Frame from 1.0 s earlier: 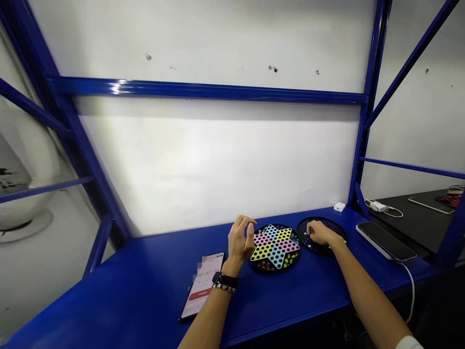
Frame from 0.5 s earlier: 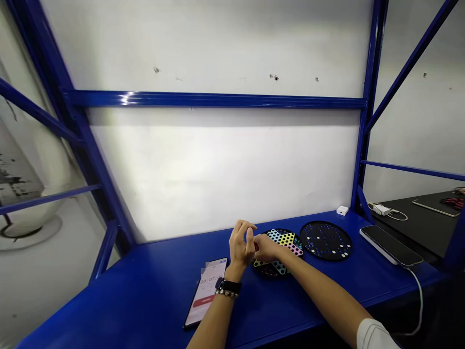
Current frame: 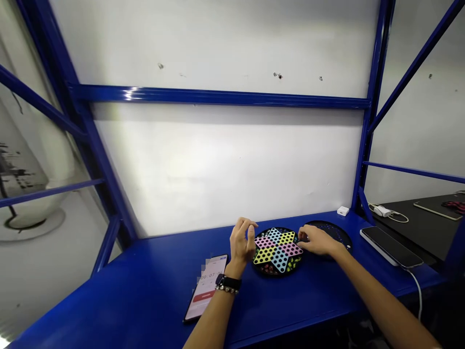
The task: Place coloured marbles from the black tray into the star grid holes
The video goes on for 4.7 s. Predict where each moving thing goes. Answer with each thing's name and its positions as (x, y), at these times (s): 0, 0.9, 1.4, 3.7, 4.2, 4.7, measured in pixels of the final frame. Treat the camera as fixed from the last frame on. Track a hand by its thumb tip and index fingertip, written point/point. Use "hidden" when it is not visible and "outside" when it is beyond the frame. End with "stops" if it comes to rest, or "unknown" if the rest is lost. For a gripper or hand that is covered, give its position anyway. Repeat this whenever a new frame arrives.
round black tray lid with printed game face: (326, 238) (278, 235) (277, 249) (332, 200) (328, 237) (328, 238)
left hand: (251, 225)/(258, 229) (257, 226)/(261, 226) (255, 241)/(255, 240) unknown
right hand: (301, 244)/(301, 241) (299, 212)/(296, 219) (293, 229)/(293, 233) (330, 210)/(331, 212) (308, 240)/(306, 244) (294, 238)/(297, 242)

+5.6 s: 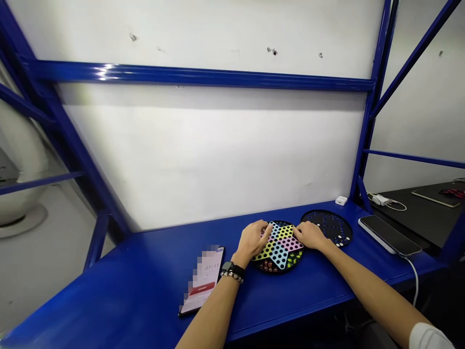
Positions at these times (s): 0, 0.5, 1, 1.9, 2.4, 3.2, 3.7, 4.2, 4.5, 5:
right hand: (292, 225)/(298, 239) (305, 214)/(309, 227) (292, 231)/(298, 238) (305, 216)/(306, 227) (308, 214)/(308, 226) (306, 223)/(314, 232) (307, 217)/(310, 227) (275, 223)/(276, 223) (276, 221)/(278, 224) (275, 223)/(278, 229)

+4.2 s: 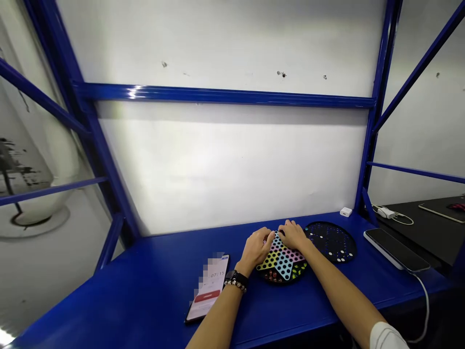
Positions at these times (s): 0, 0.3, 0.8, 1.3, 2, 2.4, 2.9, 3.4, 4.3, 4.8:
left hand: (274, 230)/(274, 240) (275, 231)/(275, 241) (274, 231)/(275, 242) (274, 230)/(275, 242) (274, 230)/(275, 242) (280, 234)/(280, 241) (287, 237)/(288, 240) (292, 238)/(290, 236) (346, 254)/(346, 253) (283, 228)/(285, 230)
right hand: (280, 231)/(281, 232) (281, 230)/(282, 233) (279, 231)/(282, 238) (280, 232)/(286, 241) (293, 217)/(294, 230) (312, 233)/(322, 245) (315, 225)/(319, 243) (314, 225)/(317, 243) unknown

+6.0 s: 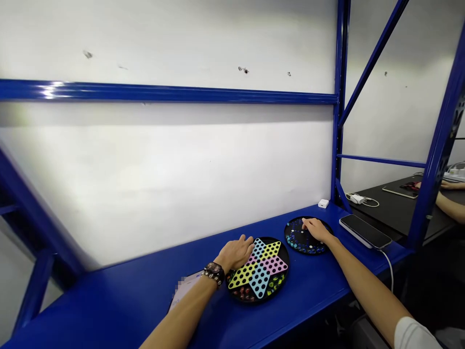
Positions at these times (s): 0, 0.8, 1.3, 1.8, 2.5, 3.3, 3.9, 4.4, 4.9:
handful of blue marbles: hidden hidden hidden (278, 228) (277, 230) (276, 231) (273, 232) (271, 235) (273, 236)
left hand: (253, 244)/(252, 246) (252, 240)/(244, 253) (267, 214)/(265, 224) (255, 237)/(254, 242) (252, 247)/(248, 253) (251, 247)/(247, 259) (256, 244)/(242, 259) (243, 230)/(237, 249) (184, 249)/(183, 255)
right hand: (302, 218)/(303, 231) (302, 219)/(304, 232) (267, 214)/(264, 228) (273, 216)/(274, 223) (273, 217)/(271, 223) (270, 218)/(269, 225) (266, 220)/(266, 228) (265, 222)/(264, 231) (265, 225)/(265, 234)

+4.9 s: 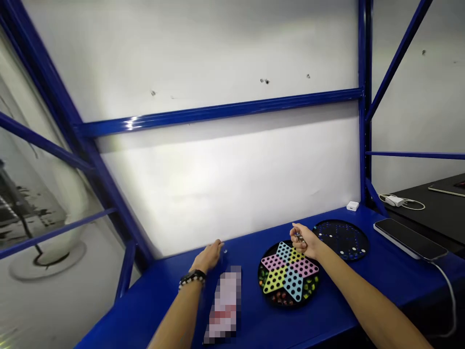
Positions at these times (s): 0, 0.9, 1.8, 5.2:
left hand: (222, 244)/(222, 250) (304, 231)/(307, 229) (275, 242)/(277, 241) (299, 257)/(298, 259)
right hand: (292, 225)/(292, 234) (293, 222)/(298, 232) (341, 234)/(352, 242) (292, 246)/(294, 259)

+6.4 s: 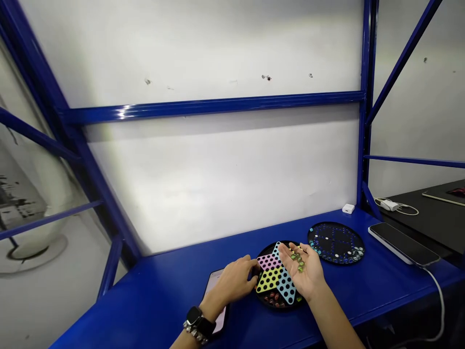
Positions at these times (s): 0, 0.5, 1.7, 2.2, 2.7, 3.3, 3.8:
handful of green marbles: (298, 261) (296, 265) (297, 263) (297, 265) hidden hidden (349, 253)
left hand: (253, 277)/(259, 275) (266, 249)/(265, 251) (252, 284)/(253, 281) (253, 273)/(251, 277) (289, 258)/(290, 264) (284, 247)/(284, 234) (272, 262)/(274, 263)
right hand: (297, 243)/(292, 241) (296, 247)/(283, 243) (302, 246)/(289, 243) (298, 246)/(289, 245) (288, 244)/(290, 256) (330, 215)/(339, 228) (343, 228)/(343, 229)

